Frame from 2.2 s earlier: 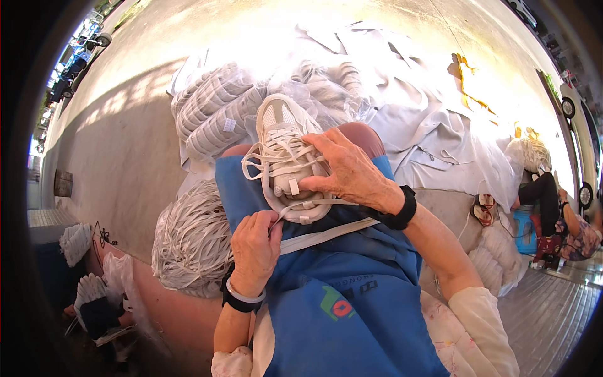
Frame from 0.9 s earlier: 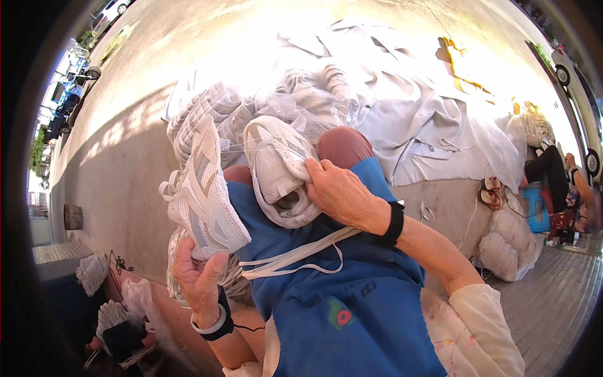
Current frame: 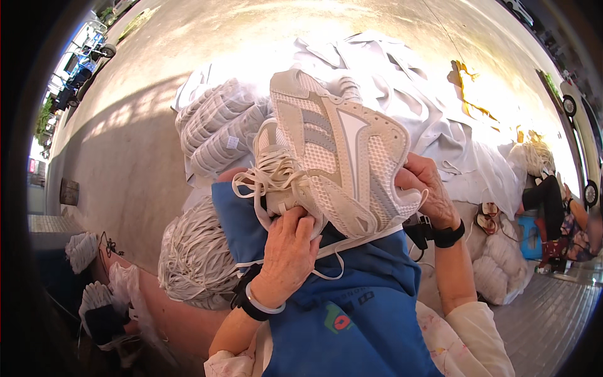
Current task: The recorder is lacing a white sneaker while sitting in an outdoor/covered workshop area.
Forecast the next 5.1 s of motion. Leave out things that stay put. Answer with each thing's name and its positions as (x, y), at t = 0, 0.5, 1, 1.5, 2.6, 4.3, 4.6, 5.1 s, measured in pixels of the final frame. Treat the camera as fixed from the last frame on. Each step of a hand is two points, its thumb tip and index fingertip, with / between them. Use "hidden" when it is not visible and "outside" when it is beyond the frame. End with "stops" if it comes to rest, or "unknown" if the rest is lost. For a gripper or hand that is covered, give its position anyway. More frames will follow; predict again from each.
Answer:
laced white sneaker upper: (280, 177) (251, 184) hidden hidden hidden hidden hidden hidden
white and grey mesh sneaker upper: (344, 156) (292, 184) (293, 176) (294, 188) (301, 185) stops
flat white shoelace: hidden hidden hidden hidden (341, 188) (263, 180) (245, 177) (247, 181)
left hand: (314, 241)/(314, 217) (278, 246)/(270, 217) (290, 223)/(290, 186) (292, 230)/(295, 205) (320, 261)/(321, 254) (170, 178)/(176, 184) (160, 181)/(162, 189) (213, 208)/(243, 204)
right hand: (389, 172)/(375, 165) (345, 205)/(333, 168) (341, 207)/(318, 176) (336, 230)/(324, 196) (364, 175)/(362, 167) (353, 159)/(335, 177) (275, 305)/(258, 273) (262, 301)/(263, 279)

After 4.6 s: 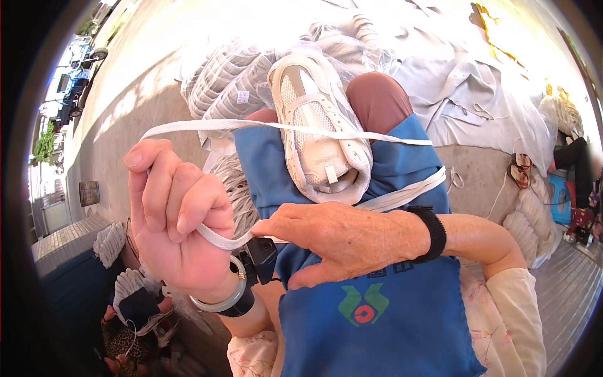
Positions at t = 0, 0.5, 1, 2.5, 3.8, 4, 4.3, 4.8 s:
flat white shoelace: (240, 123) (231, 124) (271, 139) (298, 141) (217, 32) (156, 27) outside (357, 242)
left hand: (138, 152)/(130, 161) (186, 170)/(233, 157) (267, 197)/(280, 200) (235, 210)/(254, 203) (162, 173)/(178, 170) (122, 175)/(126, 169) (318, 245)/(337, 234) (274, 219)/(276, 212)
right hand: (296, 277)/(274, 239) (281, 272)/(283, 244) (321, 173)/(320, 176) (380, 150)/(373, 132) outside unknown

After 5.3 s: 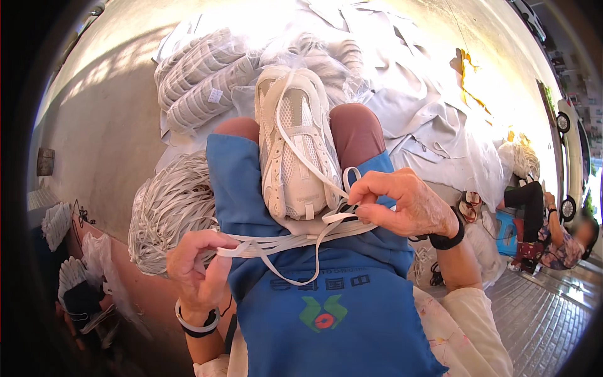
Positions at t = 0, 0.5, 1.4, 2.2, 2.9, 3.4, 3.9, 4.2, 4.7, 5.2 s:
flat white shoelace: (320, 236) (353, 197) (291, 280) (263, 310) (299, 253) (352, 195) (343, 215) (351, 205) stops
left hand: (231, 243)/(226, 234) (292, 279)/(303, 266) (241, 255)/(266, 235) (197, 252)/(237, 237) (270, 247)/(259, 231) (219, 238)/(219, 234) (299, 224)/(297, 172) (301, 224)/(298, 179) (244, 174)/(243, 165) (313, 203)/(290, 191)
right hand: (363, 207)/(359, 202) (397, 156)/(398, 147) (329, 301)/(322, 298) (303, 320)/(285, 314) (325, 146)/(326, 141) (375, 162)/(374, 148) (332, 177)/(335, 173) (338, 163)/(337, 163) (325, 146)/(321, 143) (314, 150)/(316, 150)

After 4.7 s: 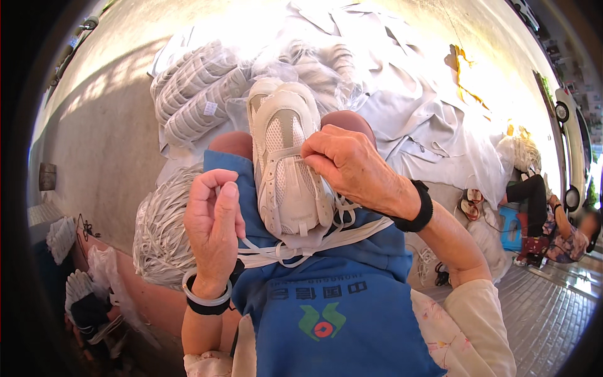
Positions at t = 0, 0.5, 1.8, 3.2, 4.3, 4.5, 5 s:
flat white shoelace: (344, 209) (344, 212) (299, 162) (293, 192) (297, 191) (296, 189) (296, 174)
left hand: (235, 190)/(234, 180) (307, 212)/(282, 203) (280, 169)/(273, 161) (265, 264)/(269, 262) (292, 275)/(291, 265) (277, 268)/(279, 256) (251, 241)/(262, 243)
right hand: (313, 157)/(309, 154) (304, 161)/(306, 161) (314, 166)/(312, 156) (270, 235)/(261, 249) (274, 261)/(269, 263) (273, 258)/(271, 256) (275, 234)/(266, 215)

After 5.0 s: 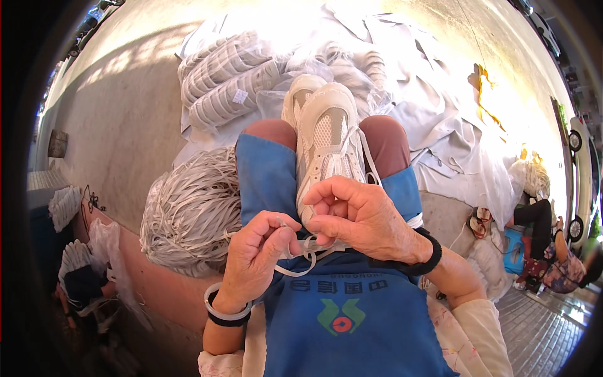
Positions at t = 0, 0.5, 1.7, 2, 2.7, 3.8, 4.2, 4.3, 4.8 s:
white and grey mesh sneaker upper: (331, 151) (331, 151) (316, 168) (329, 167) (332, 163) stops
flat white shoelace: (339, 168) (344, 160) hidden hidden (293, 155) (366, 179) (430, 158) (358, 152) (329, 156)
left hand: (286, 228)/(296, 232) (299, 217)/(294, 193) unknown
right hand: (313, 223)/(304, 204) (309, 220)/(301, 214) (365, 198)/(365, 195) (368, 192)/(368, 187) (342, 196)/(338, 165) (494, 133)/(489, 109) (599, 182)/(600, 175) (596, 195)/(601, 189) (363, 155)/(360, 139)

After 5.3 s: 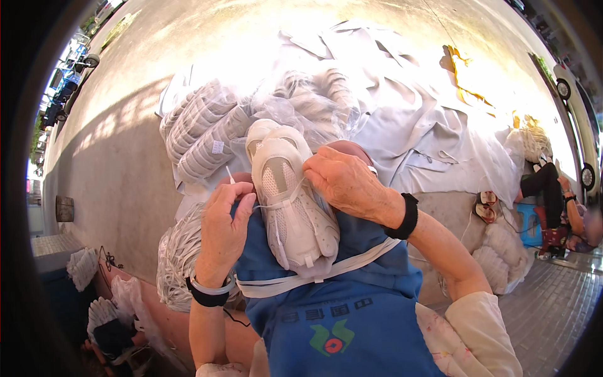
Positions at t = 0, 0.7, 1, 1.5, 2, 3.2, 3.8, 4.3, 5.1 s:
white and grey mesh sneaker upper: (293, 203) (293, 203) (293, 204) (293, 202) (291, 203) (293, 197) (295, 197) (293, 196) (287, 191)
flat white shoelace: (285, 200) (285, 200) (283, 199) (285, 199) (285, 197) (289, 182) (295, 193) (280, 196) (262, 188)
left hand: (252, 199)/(250, 195) (257, 219)/(258, 216) (257, 206)/(257, 202) (260, 200)/(258, 198) (268, 199)/(261, 200) (291, 198)/(276, 192) (297, 206)/(290, 202) (282, 222)/(275, 217) (273, 214)/(264, 187)
right hand: (314, 175)/(311, 171) (315, 188)/(311, 185) (313, 194)/(311, 189) (314, 184)/(317, 186) (308, 191)/(313, 188) (320, 209)/(328, 204) (321, 214)/(306, 197) (308, 216)/(296, 203) (285, 204)/(294, 201)

